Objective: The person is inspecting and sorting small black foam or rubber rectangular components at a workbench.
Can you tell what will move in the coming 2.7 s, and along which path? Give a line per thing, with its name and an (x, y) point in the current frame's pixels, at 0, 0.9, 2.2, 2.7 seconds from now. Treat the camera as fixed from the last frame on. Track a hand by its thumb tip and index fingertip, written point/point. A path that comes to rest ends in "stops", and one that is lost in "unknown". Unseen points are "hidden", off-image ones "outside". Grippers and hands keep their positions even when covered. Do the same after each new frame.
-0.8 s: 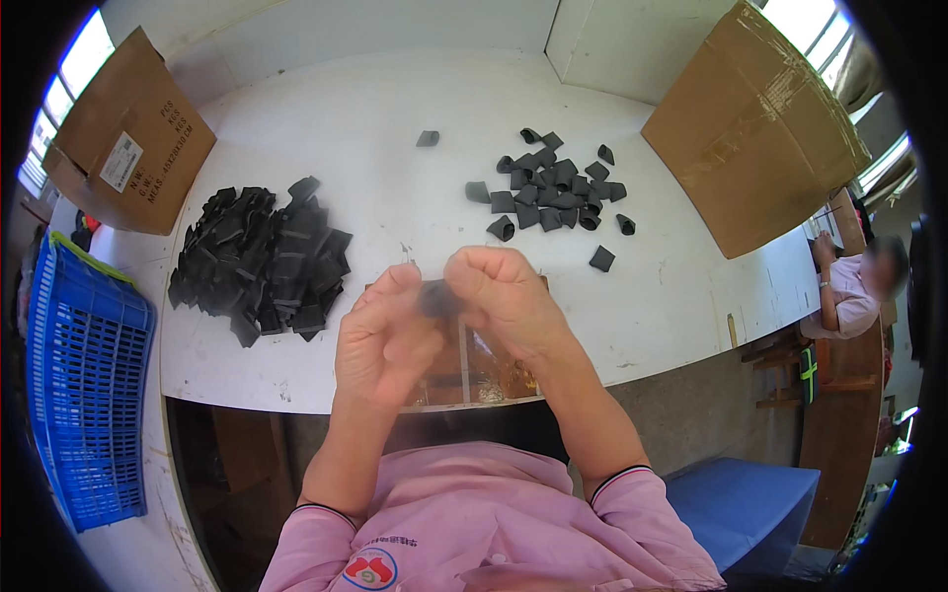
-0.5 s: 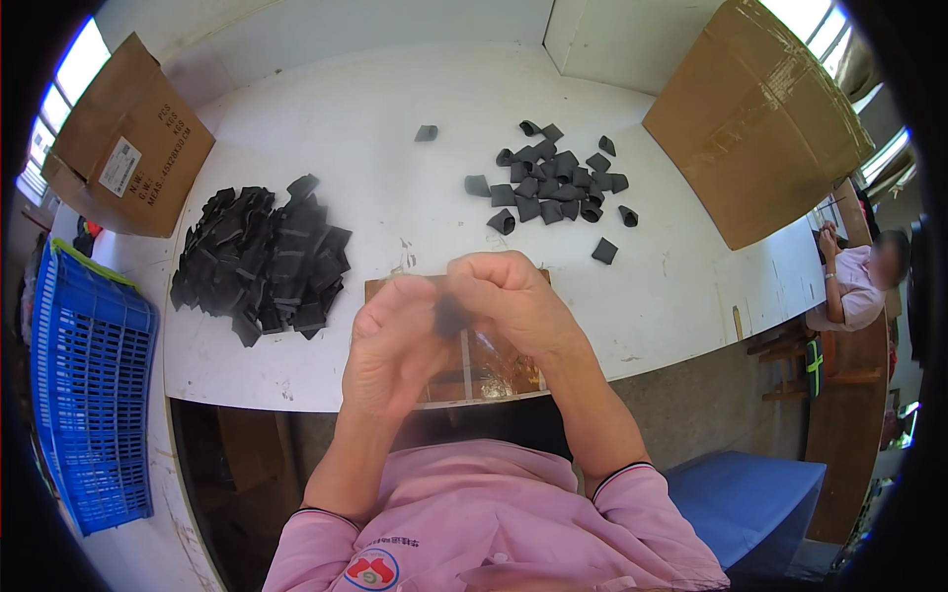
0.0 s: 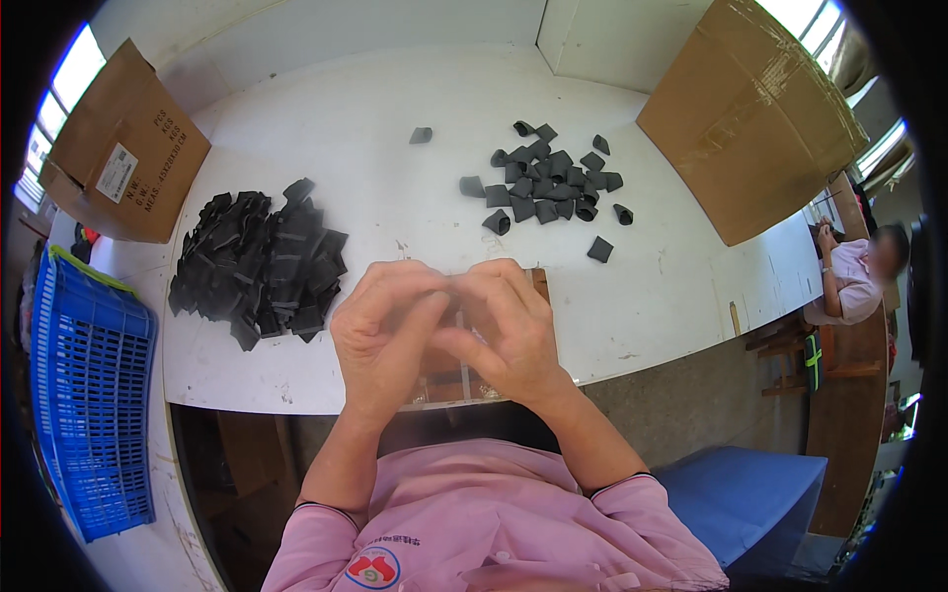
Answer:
small black fabric sleeve: (449, 305) (399, 304) (416, 296) (491, 309)
left hand: (429, 303)/(439, 277) (368, 306)/(375, 309) (425, 304)/(426, 311) (480, 342)/(468, 318)
right hand: (434, 334)/(460, 289) (432, 310)/(439, 292) (436, 305)/(439, 296) (510, 302)/(494, 334)

